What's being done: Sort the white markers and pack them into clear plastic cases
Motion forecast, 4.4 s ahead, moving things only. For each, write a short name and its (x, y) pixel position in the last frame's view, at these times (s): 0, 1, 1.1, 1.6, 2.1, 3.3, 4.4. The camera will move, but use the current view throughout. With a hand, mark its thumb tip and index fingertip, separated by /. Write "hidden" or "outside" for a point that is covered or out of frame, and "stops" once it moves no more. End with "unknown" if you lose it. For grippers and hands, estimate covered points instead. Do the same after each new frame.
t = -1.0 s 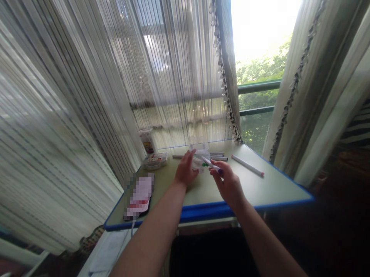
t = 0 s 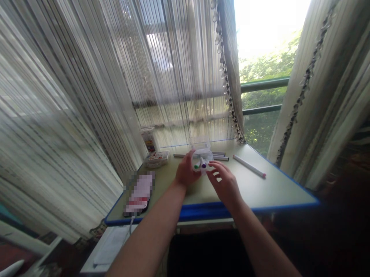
clear plastic marker case: (202, 160) (194, 154) (195, 154) (196, 155) stops
white marker with purple cap: (203, 162) (195, 157) stops
white marker with black cap: (220, 159) (220, 159) (220, 159) (211, 160) (210, 162) (205, 157) (206, 160)
left hand: (204, 168)/(195, 150) (197, 161)/(185, 148) (196, 160)/(186, 148) (197, 163)/(186, 148) (196, 162)/(185, 148) (195, 163)/(188, 148) (196, 162)/(189, 147)
right hand: (209, 171)/(207, 166) (212, 164)/(205, 153) (215, 153)/(209, 145) (213, 161)/(209, 156) (213, 164)/(209, 161) (204, 160)/(205, 157) (210, 164)/(203, 163)

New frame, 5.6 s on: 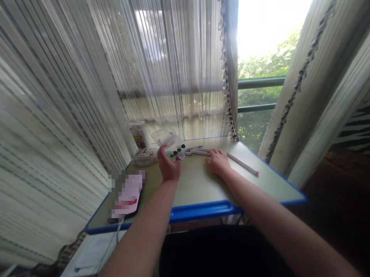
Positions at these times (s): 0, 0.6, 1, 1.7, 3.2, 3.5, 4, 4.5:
clear plastic marker case: (173, 148) (182, 149) (185, 149) (186, 149) (190, 150) stops
white marker with purple cap: (174, 152) (182, 152) (185, 152) (187, 152) (189, 154) stops
white marker with black cap: (181, 146) (190, 147) (192, 148) (194, 148) (197, 150) stops
white marker with blue cap: (201, 153) (203, 157) (212, 142) (213, 149) (216, 149) (215, 149) (213, 149) (211, 150)
left hand: (176, 155)/(168, 144) (184, 158)/(177, 148) (185, 158)/(180, 150) (186, 158)/(182, 147) (187, 160)/(186, 149) stops
right hand: (207, 158)/(207, 153) (209, 160)/(210, 159) (214, 149)/(214, 151) (207, 152)/(206, 153) (210, 148)/(212, 144) (210, 148)/(211, 148) (209, 147)/(209, 146) (210, 152)/(213, 153)

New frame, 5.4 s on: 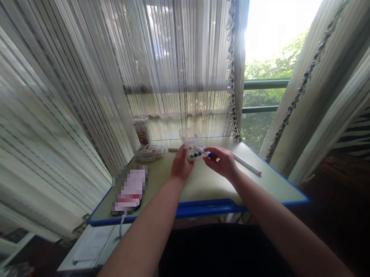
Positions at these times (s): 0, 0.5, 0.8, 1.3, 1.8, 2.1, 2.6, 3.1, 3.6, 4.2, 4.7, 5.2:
clear plastic marker case: (196, 150) (196, 151) (196, 150) (197, 151) (199, 150) (202, 152) (206, 147) (207, 147) stops
white marker with purple cap: (195, 153) (195, 154) (195, 154) (196, 154) (198, 154) (200, 157) (201, 150) (202, 150) stops
white marker with black cap: (203, 152) (203, 152) (203, 152) (204, 152) (206, 152) (210, 156) (211, 151) (212, 152) stops
white marker with teal cap: (174, 150) (174, 150) (174, 150) (174, 150) (174, 150) (174, 150) (174, 150) (174, 150) (174, 150) (181, 152) (185, 154) (187, 155)
left hand: (191, 159)/(192, 149) (191, 159)/(192, 149) (191, 159)/(192, 149) (191, 160)/(192, 149) (196, 159)/(197, 150) (198, 163)/(199, 151) (187, 160)/(189, 146) (191, 164)/(191, 159) (190, 163)/(191, 158) (198, 158)/(189, 145) (189, 156)/(186, 151) (187, 154)/(190, 152)
right hand: (204, 158)/(204, 154) (202, 158)/(201, 150) (203, 157)/(201, 150) (204, 158)/(204, 146) (201, 163)/(209, 137) (201, 162)/(204, 142) (208, 153)/(210, 142) (208, 152)/(209, 144) (208, 152)/(210, 143) (213, 153)/(214, 141) stops

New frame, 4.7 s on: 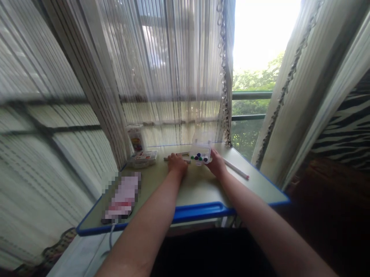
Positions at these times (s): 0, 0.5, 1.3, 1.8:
white marker with teal cap: (177, 160) (179, 160) (180, 145) (183, 145)
left hand: (183, 161)/(180, 157) (181, 160)/(183, 158) (179, 149)/(182, 145) (185, 147)/(185, 143)

